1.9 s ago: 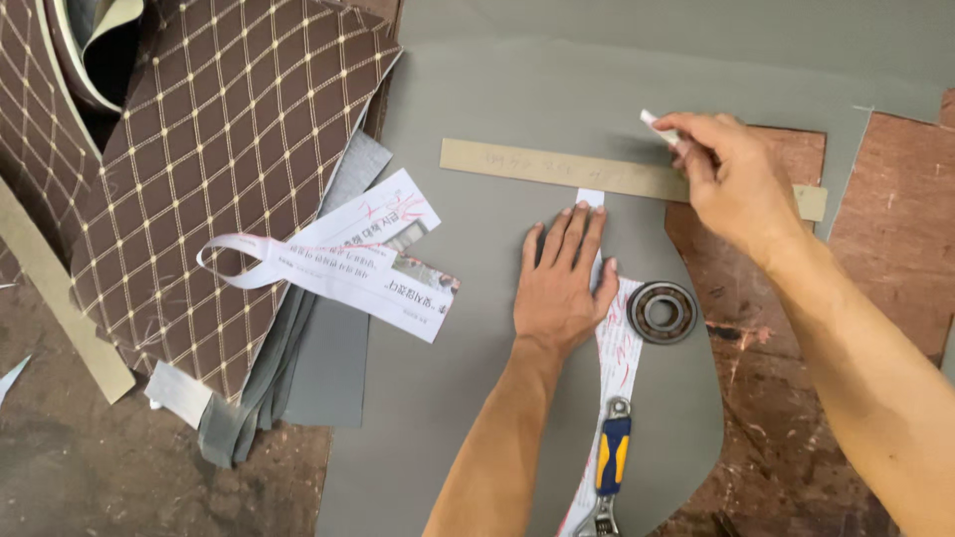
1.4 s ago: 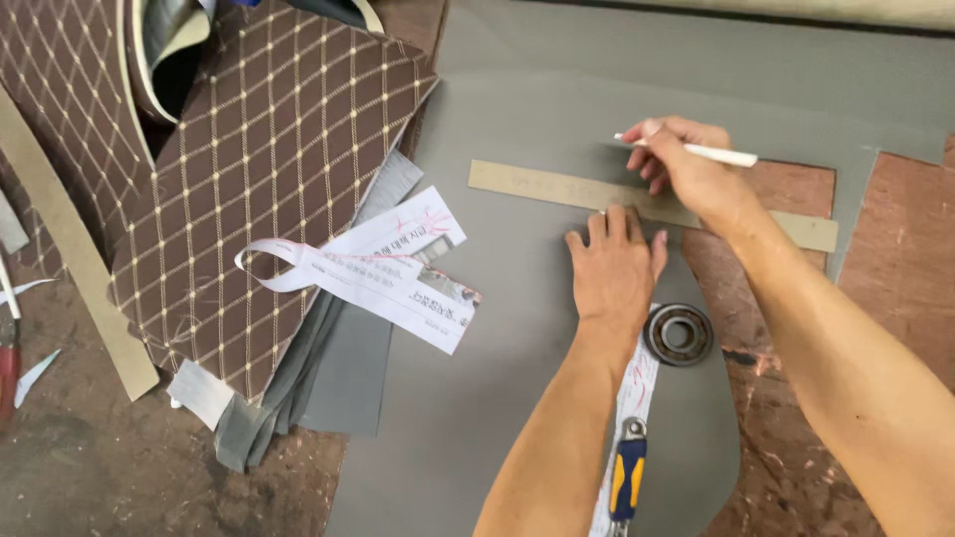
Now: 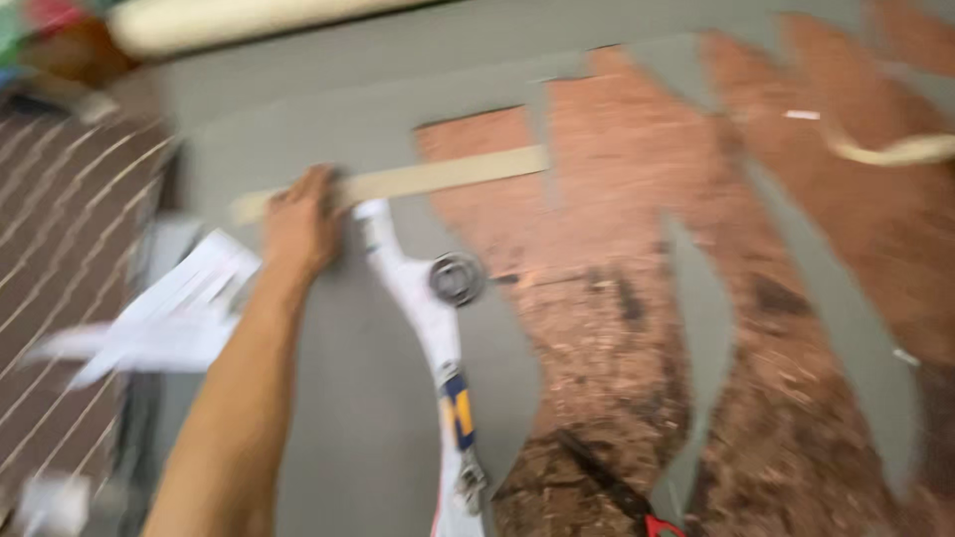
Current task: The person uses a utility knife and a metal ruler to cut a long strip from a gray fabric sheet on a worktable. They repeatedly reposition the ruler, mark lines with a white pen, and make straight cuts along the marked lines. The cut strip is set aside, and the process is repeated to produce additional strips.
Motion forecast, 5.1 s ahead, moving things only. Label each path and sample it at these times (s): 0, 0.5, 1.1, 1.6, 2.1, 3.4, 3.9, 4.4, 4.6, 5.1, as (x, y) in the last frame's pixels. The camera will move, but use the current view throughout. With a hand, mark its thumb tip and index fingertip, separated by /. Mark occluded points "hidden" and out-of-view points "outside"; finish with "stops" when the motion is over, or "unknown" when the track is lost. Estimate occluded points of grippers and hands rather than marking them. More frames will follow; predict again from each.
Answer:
short tan ruler strip: (391, 182) (391, 159) (226, 312) stops
long tan ruler strip: hidden hidden outside (380, 463) (369, 474) (382, 447) (381, 456) (382, 458) (381, 459) (388, 445)
left hand: (341, 211)/(325, 170) (323, 210)/(317, 203) (240, 418)/(200, 386) (343, 366)/(326, 323) (381, 385)/(363, 338) (400, 378)/(357, 322) stops

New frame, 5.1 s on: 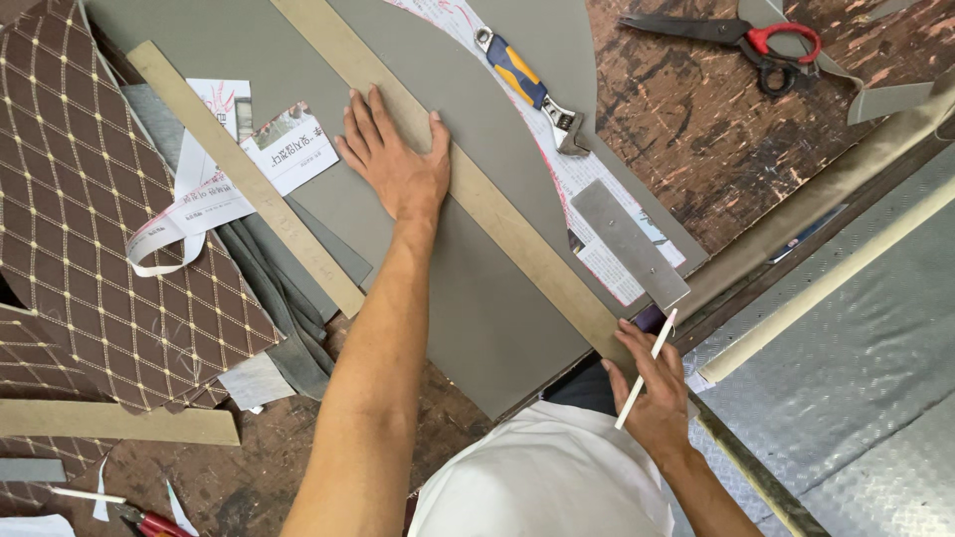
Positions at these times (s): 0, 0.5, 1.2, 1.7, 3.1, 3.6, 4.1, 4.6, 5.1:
white marking pen: (646, 368) (646, 366) (641, 275) (385, 35) (580, 228) (724, 377) (680, 362) (947, 210) outside
long tan ruler strip: (467, 185) (453, 176) (427, 160) (358, 99) (442, 165) (466, 185) (471, 186) (672, 15) outside
right hand: (607, 367)/(618, 332) (605, 363)/(619, 331) (631, 249)/(604, 226) (370, 38)/(361, 8) (569, 229)/(556, 216) (706, 380)/(699, 367) (659, 356)/(656, 353) (930, 199)/(927, 204) outside

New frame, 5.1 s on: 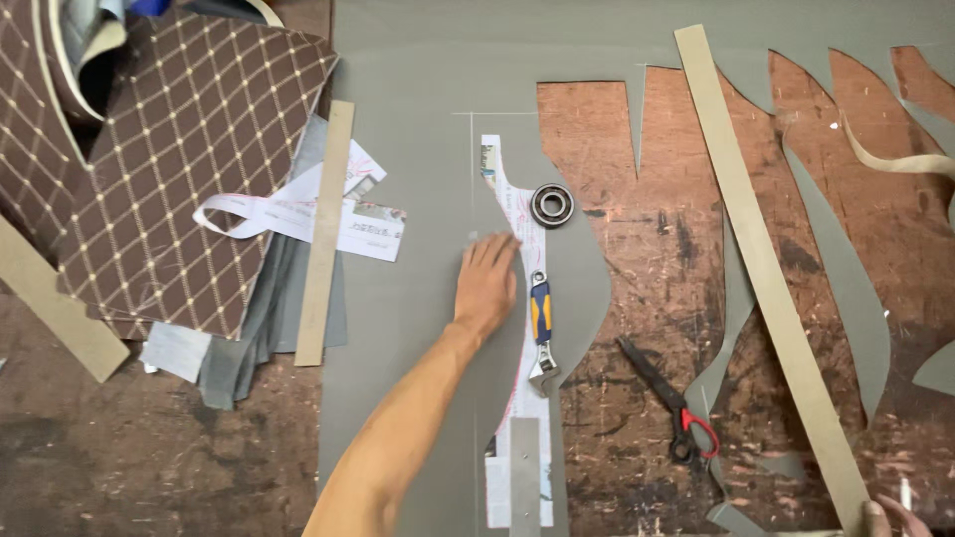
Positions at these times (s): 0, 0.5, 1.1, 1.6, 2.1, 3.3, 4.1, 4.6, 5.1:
white marking pen: (906, 500) (680, 242) (565, 202) (655, 207) (690, 221) (692, 224) (777, 341) (839, 426) outside
long tan ruler strip: (770, 283) (707, 198) (707, 198) (707, 198) (707, 198) (707, 198) (784, 407) (789, 373) (627, 373)
round metal ball bearing: (552, 206) (552, 206) (533, 221) (520, 223) stops
left hand: (508, 274)/(516, 241) (490, 211)/(498, 164) (511, 188)/(507, 156) (507, 184)/(507, 147) (555, 352)/(535, 311) (536, 345)/(513, 304) (413, 467)/(403, 451) (265, 477)/(268, 444) (507, 269)/(528, 258)
right hand: (867, 490)/(872, 482) (645, 264)/(652, 235) (531, 245)/(539, 192) (651, 268)/(626, 199) (704, 266)/(684, 205) (687, 231)/(705, 219) (787, 412)/(796, 410) (790, 420)/(800, 425) outside

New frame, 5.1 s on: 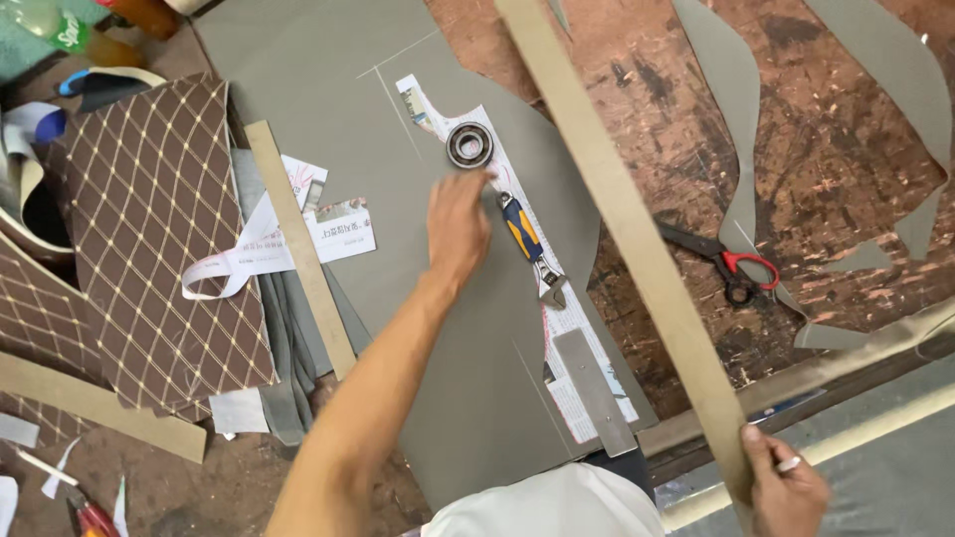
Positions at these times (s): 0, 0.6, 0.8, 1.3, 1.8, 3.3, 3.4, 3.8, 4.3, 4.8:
white marking pen: (786, 465) (714, 463) (707, 451) (707, 458) (694, 453) (707, 452) (707, 452) (709, 451) stops
long tan ruler strip: (634, 239) (596, 269) (594, 265) (586, 259) (572, 237) (578, 244) stops
left hand: (474, 198)/(488, 176) (492, 146)/(493, 134) (493, 141)/(490, 126) (468, 129)/(485, 118) (464, 122)/(486, 86) (474, 123)/(482, 89) (475, 121)/(472, 103) unknown
right hand: (753, 430)/(751, 438) (690, 446)/(688, 442) (689, 443)/(691, 435) (686, 444)/(691, 434) (678, 442)/(683, 434) (689, 439)/(695, 432) (689, 439)/(694, 433) (692, 438)/(698, 431) stops

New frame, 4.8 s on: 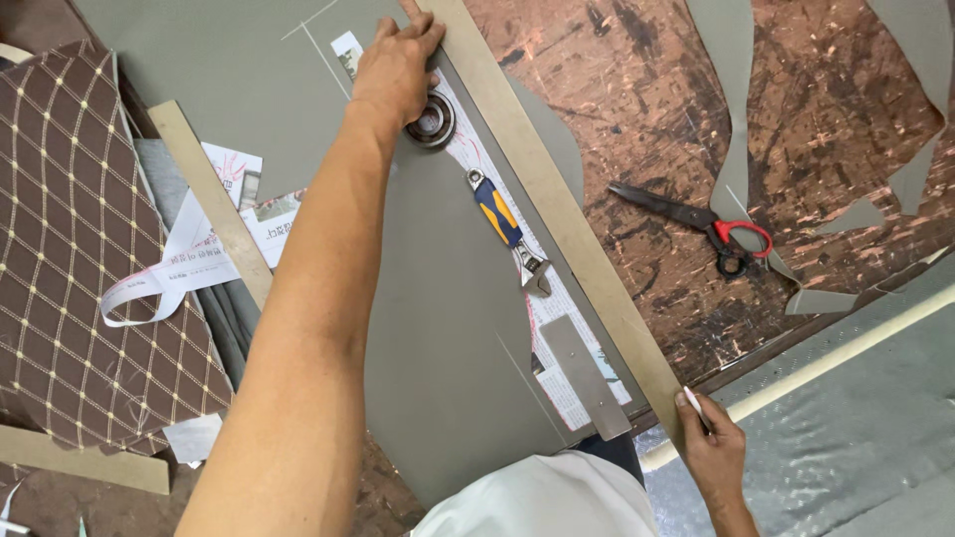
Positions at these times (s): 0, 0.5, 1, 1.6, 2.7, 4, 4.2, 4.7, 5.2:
white marking pen: (697, 409) (695, 411) (692, 416) (692, 415) (591, 274) (554, 106) (610, 119) (538, 236) (506, 255)
round metal ball bearing: (428, 119) (428, 119) (428, 119) (428, 119) (428, 119) (549, 85) (607, 100) (595, 111) (595, 111)
left hand: (429, 86)/(440, 25) (428, 81)/(437, 40) (426, 80)/(429, 53) (431, 79)/(422, 71) (492, 390)/(503, 363) (438, 126)/(413, 70) (478, 135)/(430, 68) (480, 139)/(423, 74) (470, 130)/(412, 73)
right hand: (681, 400)/(684, 391) (680, 402)/(685, 393) (676, 407)/(680, 396) (675, 405)/(681, 391) (588, 278)/(589, 257) (526, 126)/(559, 64) (583, 135)/(628, 76) (529, 227)/(546, 199) (503, 245)/(522, 218)

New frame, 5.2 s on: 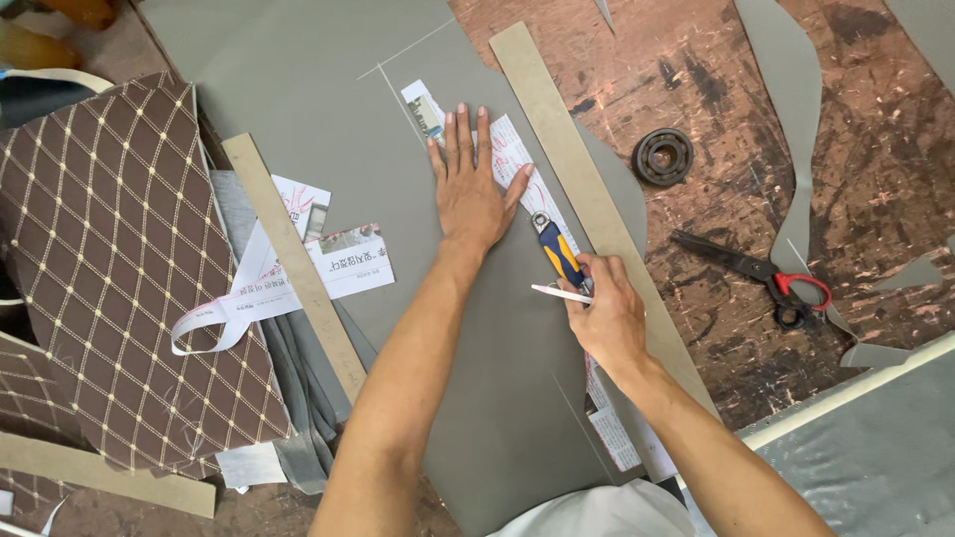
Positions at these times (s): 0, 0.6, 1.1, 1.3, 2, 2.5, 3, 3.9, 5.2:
white marking pen: (563, 294) (555, 292) (555, 289) (613, 278) (697, 459) (699, 461) (703, 460) (704, 452) (712, 450)
long tan ruler strip: (615, 257) (615, 257) (615, 257) (615, 257) (595, 273) (612, 286) (608, 280) (616, 282) (606, 281)
left hand: (530, 168)/(478, 112) (544, 181)/(481, 99) (542, 177)/(481, 99) (542, 177)/(479, 99) (483, 150)/(488, 88) (473, 147)/(505, 98) (465, 149)/(509, 101) (478, 147)/(494, 92) (469, 147)/(489, 91)
right hand: (560, 284)/(580, 257) (556, 285)/(578, 258) (558, 281)/(578, 256) (615, 284)/(626, 258) (694, 463)/(718, 416) (699, 468)/(720, 424) (702, 462)/(723, 423) (696, 450)/(720, 415) (697, 457)/(723, 420)

